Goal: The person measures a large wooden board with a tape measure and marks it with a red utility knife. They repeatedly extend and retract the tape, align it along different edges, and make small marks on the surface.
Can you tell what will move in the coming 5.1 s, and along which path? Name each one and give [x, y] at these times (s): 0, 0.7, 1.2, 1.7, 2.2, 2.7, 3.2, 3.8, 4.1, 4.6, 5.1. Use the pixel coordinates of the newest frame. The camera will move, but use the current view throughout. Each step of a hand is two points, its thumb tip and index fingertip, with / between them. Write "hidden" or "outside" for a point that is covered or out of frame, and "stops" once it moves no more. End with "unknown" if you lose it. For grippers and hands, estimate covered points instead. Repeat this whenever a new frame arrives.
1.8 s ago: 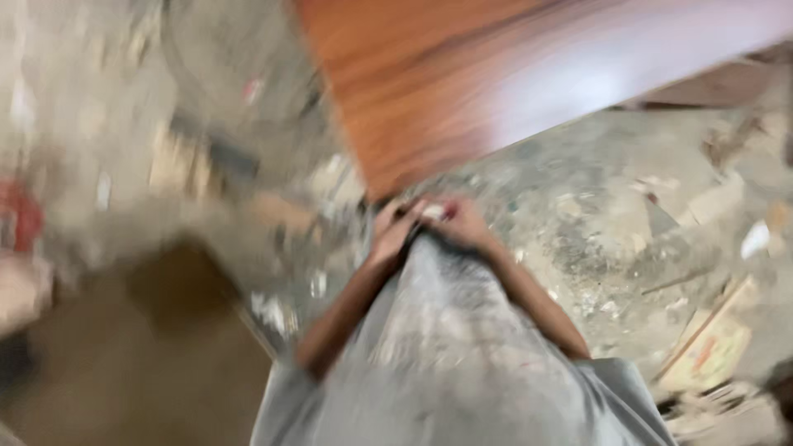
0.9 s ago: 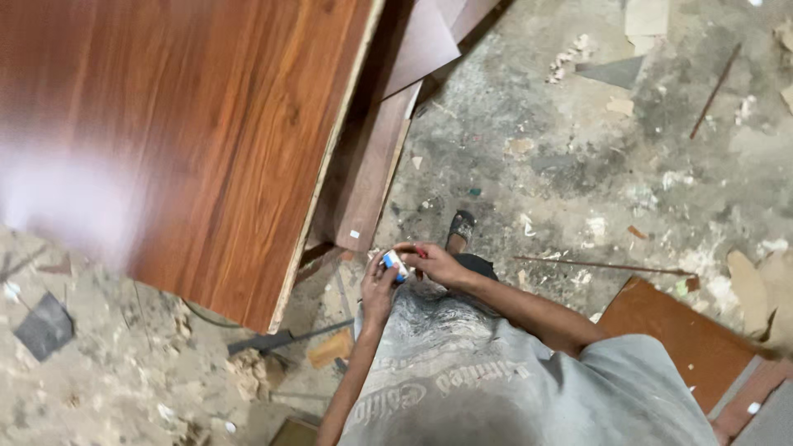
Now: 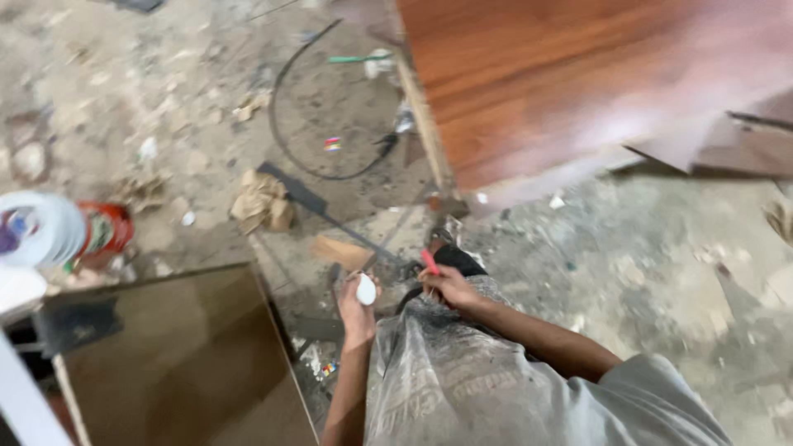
blue and white tape measure: [365, 290] hidden hidden hidden hidden outside outside outside outside outside outside
red utility knife: [430, 263] [330, 89] outside outside outside outside outside outside outside outside outside
left hand: [356, 281]/[359, 275] [249, 183]/[254, 189] [231, 143]/[232, 159] outside outside outside outside outside outside outside outside
right hand: [426, 279]/[422, 282] [321, 94]/[319, 100] outside outside outside outside outside outside outside outside outside

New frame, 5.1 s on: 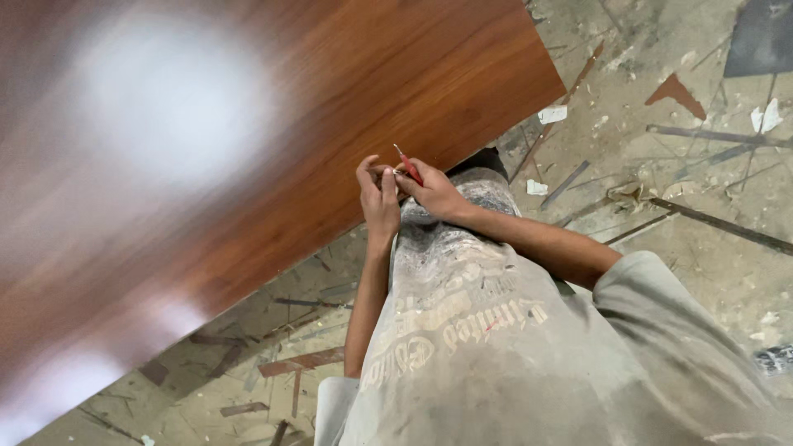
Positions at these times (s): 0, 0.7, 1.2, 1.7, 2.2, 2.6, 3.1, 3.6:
blue and white tape measure: [385, 177] [328, 145] [293, 164] [294, 163] [299, 157] [300, 154] [302, 157] [302, 166]
red utility knife: [410, 168] [528, 49] [499, 83] [470, 85] [383, 110] [370, 115] stops
left hand: [386, 172]/[373, 158] [338, 133]/[332, 137] [303, 154]/[295, 156] [305, 154]/[299, 154] [311, 149]/[303, 148] stops
right hand: [397, 178]/[396, 177] [511, 53]/[530, 35] [492, 86]/[504, 69] [468, 87]/[463, 101] [384, 113]/[399, 125] [370, 121]/[386, 126] [375, 122]/[388, 123] [375, 122]/[387, 117]

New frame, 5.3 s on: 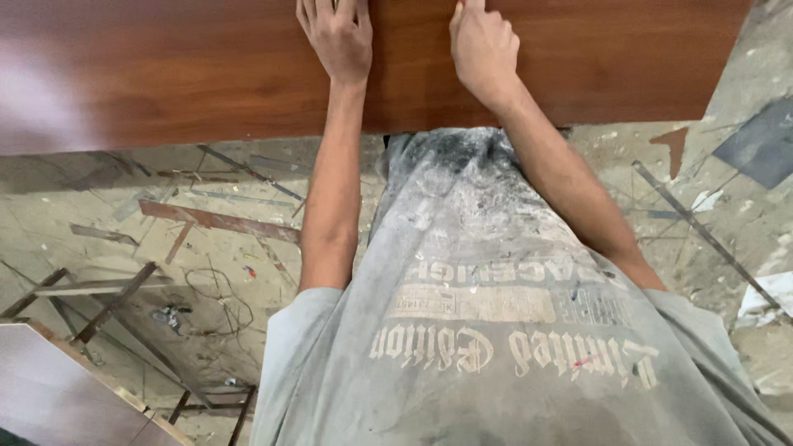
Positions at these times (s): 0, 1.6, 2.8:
right hand: [459, 9]/[470, 24] outside outside

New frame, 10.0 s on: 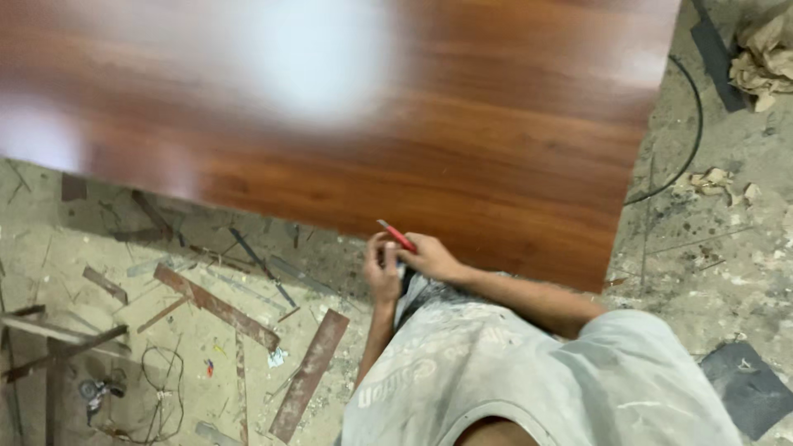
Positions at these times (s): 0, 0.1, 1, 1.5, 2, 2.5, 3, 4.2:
blue and white tape measure: [388, 258] [391, 267] hidden hidden hidden outside outside outside
red utility knife: [398, 237] [402, 250] [358, 276] [310, 263] [333, 358] outside outside outside
left hand: [388, 246]/[385, 236] [398, 264]/[399, 256] [345, 311]/[357, 312] [441, 412]/[451, 403] outside outside outside outside
right hand: [396, 249]/[398, 246] [398, 265]/[403, 263] [363, 287]/[365, 287] [303, 270]/[310, 277] [330, 374]/[338, 352] outside outside outside

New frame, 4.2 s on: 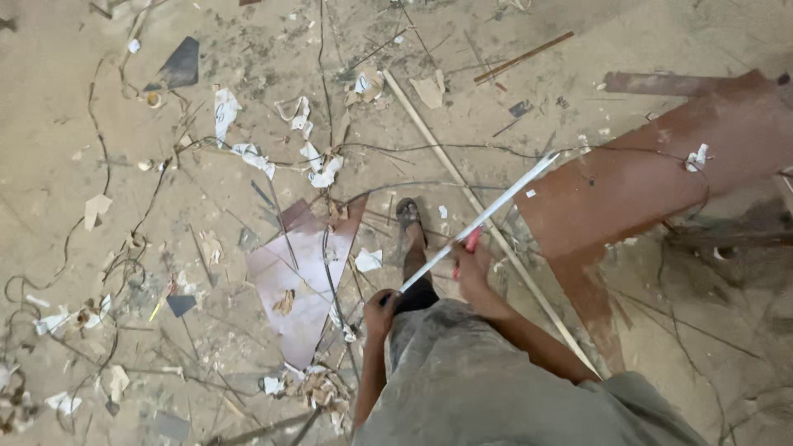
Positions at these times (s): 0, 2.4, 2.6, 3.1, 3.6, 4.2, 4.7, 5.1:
blue and white tape measure: [387, 300] outside outside outside outside outside outside outside
red utility knife: [471, 244] outside outside outside outside outside outside outside
left hand: [398, 292]/[396, 291] outside outside outside outside unknown
right hand: [454, 241]/[457, 246] outside outside outside outside outside outside outside

